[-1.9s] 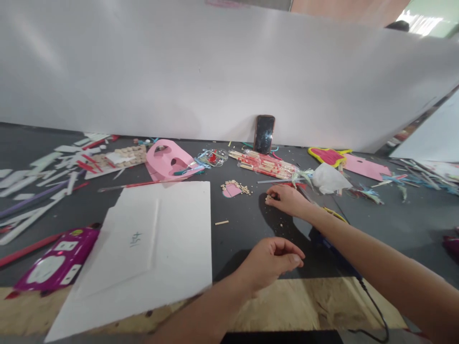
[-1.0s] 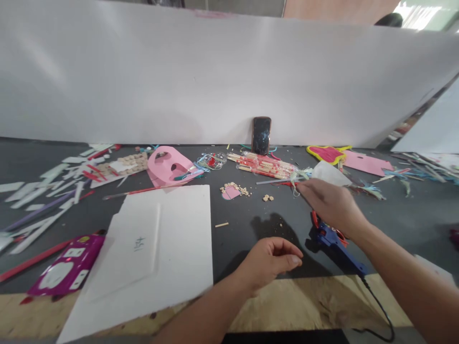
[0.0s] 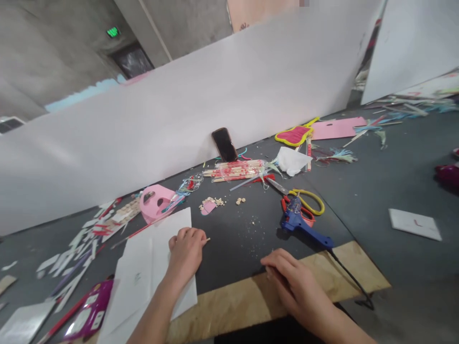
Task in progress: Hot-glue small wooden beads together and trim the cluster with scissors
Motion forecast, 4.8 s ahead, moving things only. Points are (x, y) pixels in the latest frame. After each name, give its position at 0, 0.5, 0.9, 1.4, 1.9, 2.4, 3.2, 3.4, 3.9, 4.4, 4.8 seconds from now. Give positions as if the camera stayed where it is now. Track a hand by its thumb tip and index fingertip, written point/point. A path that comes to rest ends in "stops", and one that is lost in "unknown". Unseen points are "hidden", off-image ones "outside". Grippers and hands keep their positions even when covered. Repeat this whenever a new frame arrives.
blue hot glue gun: (301, 225) (301, 225) (300, 225) (302, 226) (321, 203) (326, 196) (291, 196) stops
scissors with red and yellow handles: (294, 199) (294, 199) (294, 199) (294, 199) (294, 199) (294, 199) (289, 200) (292, 207) (301, 214) (255, 226) (258, 234)
short wooden stick: (208, 239) (224, 222) hidden hidden hidden hidden (230, 226) (228, 224) (228, 225) hidden hidden
left hand: (202, 238)/(205, 242) (220, 222)/(225, 225) (214, 214)/(218, 217) (230, 225)/(234, 226) (240, 234)/(246, 237) (241, 234)/(246, 237) (230, 226)/(234, 229) (230, 223)/(234, 227) (231, 225)/(233, 229) (218, 220)/(221, 223) (228, 226)/(231, 228)
right hand: (274, 269)/(261, 266) (318, 236)/(310, 225) (324, 244)/(319, 231) (312, 243)/(315, 224) (327, 215)/(333, 210) (334, 201)/(337, 197) (285, 195)/(286, 196) (290, 198)/(281, 202) (297, 207)/(285, 209) (248, 237)/(246, 213) (251, 248)/(247, 223)

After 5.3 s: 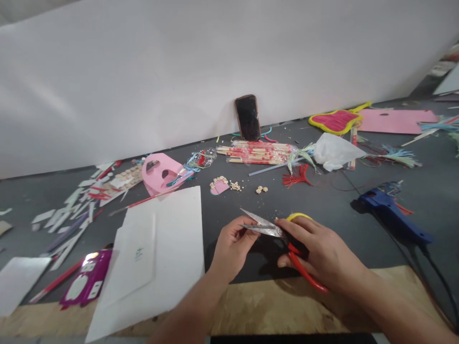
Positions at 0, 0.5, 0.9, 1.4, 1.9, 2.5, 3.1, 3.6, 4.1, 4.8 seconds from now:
left hand: (260, 225)/(260, 231) (260, 228)/(262, 234) (257, 228)/(259, 232) (260, 233)/(262, 236) (258, 227)/(258, 229) (259, 230)/(260, 231) (258, 229)/(261, 232) (261, 230)/(263, 232) (259, 235)/(264, 236) (260, 229)/(261, 234)
right hand: (279, 255)/(274, 224) (278, 256)/(276, 229) (276, 255)/(275, 225) (277, 261)/(276, 228) (277, 253)/(278, 226) (279, 256)/(279, 229) (275, 257)/(278, 225) (279, 251)/(280, 230) (273, 262)/(275, 227) (275, 255)/(277, 228)

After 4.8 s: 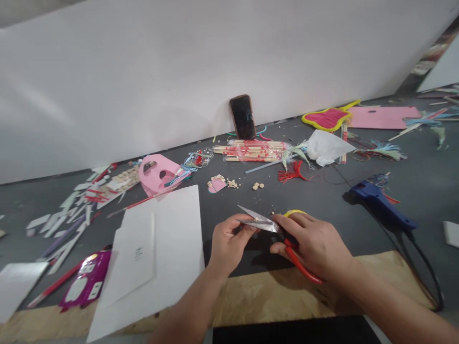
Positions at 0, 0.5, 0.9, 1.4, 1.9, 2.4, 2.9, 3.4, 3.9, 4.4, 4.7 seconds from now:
left hand: (256, 222)/(258, 226) (258, 229)/(260, 232) (258, 223)/(262, 231) (258, 229)/(262, 239) (257, 226)/(262, 240) (262, 232)/(265, 244) (259, 226)/(264, 239) (261, 228)/(265, 247) (257, 231)/(263, 235) (262, 227)/(266, 237) (257, 226)/(262, 232)
right hand: (271, 245)/(273, 221) (274, 246)/(274, 226) (272, 244)/(273, 221) (275, 247)/(274, 227) (269, 255)/(271, 221) (274, 247)/(272, 227) (268, 252)/(271, 220) (273, 244)/(273, 227) (267, 258)/(270, 220) (274, 241)/(275, 225) (268, 254)/(271, 219)

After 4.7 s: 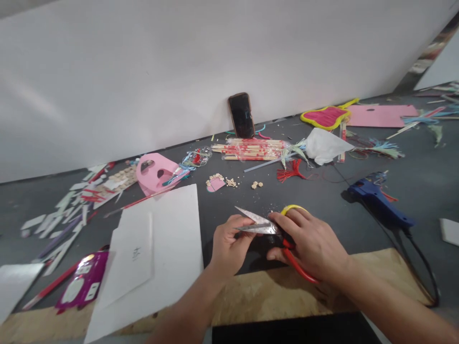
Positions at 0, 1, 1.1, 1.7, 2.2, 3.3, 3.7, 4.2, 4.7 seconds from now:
left hand: (256, 225)/(261, 231) (258, 225)/(262, 228) (258, 227)/(259, 231) (260, 223)/(262, 228) (256, 227)/(260, 236) (260, 234)/(262, 251) (262, 226)/(262, 228) (258, 228)/(263, 234) (260, 228)/(264, 236)
right hand: (267, 252)/(270, 217) (269, 244)/(271, 217) (268, 249)/(270, 215) (273, 236)/(273, 221) (268, 252)/(269, 218) (271, 246)/(269, 222) (273, 239)/(273, 222) (268, 249)/(270, 219) (274, 239)/(273, 222)

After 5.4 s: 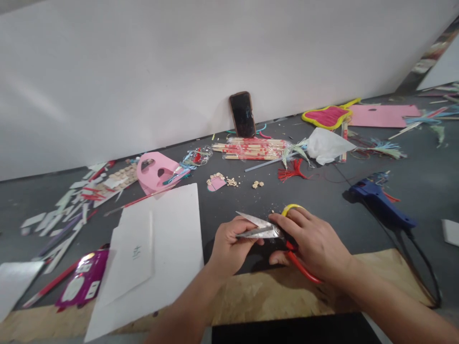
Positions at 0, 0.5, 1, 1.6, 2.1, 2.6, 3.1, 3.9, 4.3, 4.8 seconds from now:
left hand: (260, 231)/(264, 243) (264, 228)/(265, 229) (259, 232)/(264, 242) (266, 230)/(267, 232) (262, 231)/(267, 234) (263, 228)/(267, 237) (261, 227)/(266, 238) (263, 227)/(269, 239) (261, 225)/(264, 233) (265, 231)/(268, 239)
right hand: (270, 254)/(270, 219) (276, 238)/(276, 223) (271, 256)/(270, 217) (276, 238)/(274, 223) (271, 252)/(271, 218) (275, 242)/(275, 226) (271, 251)/(272, 220) (275, 242)/(273, 226) (269, 252)/(272, 216) (276, 242)/(272, 224)

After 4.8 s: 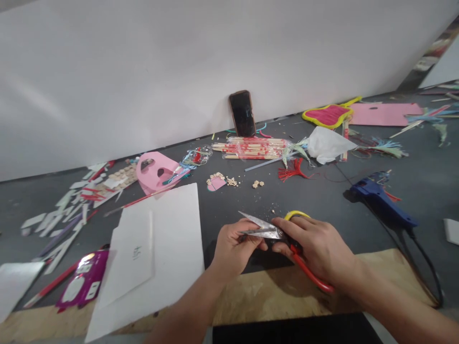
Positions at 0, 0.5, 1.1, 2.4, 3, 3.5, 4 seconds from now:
scissors with red and yellow handles: (288, 241) (287, 237) (289, 242) (300, 248) (298, 269) (302, 255) (332, 212)
left hand: (265, 231)/(269, 239) (262, 227)/(264, 234) (265, 231)/(269, 241) (274, 235)/(278, 239) (265, 245)/(272, 263) (257, 240)/(266, 253) (236, 223)/(244, 222)
right hand: (277, 242)/(273, 224) (271, 248)/(272, 217) (277, 242)/(275, 228) (284, 249)/(287, 240) (299, 265)/(297, 276) (291, 255)/(291, 245) (323, 215)/(325, 195)

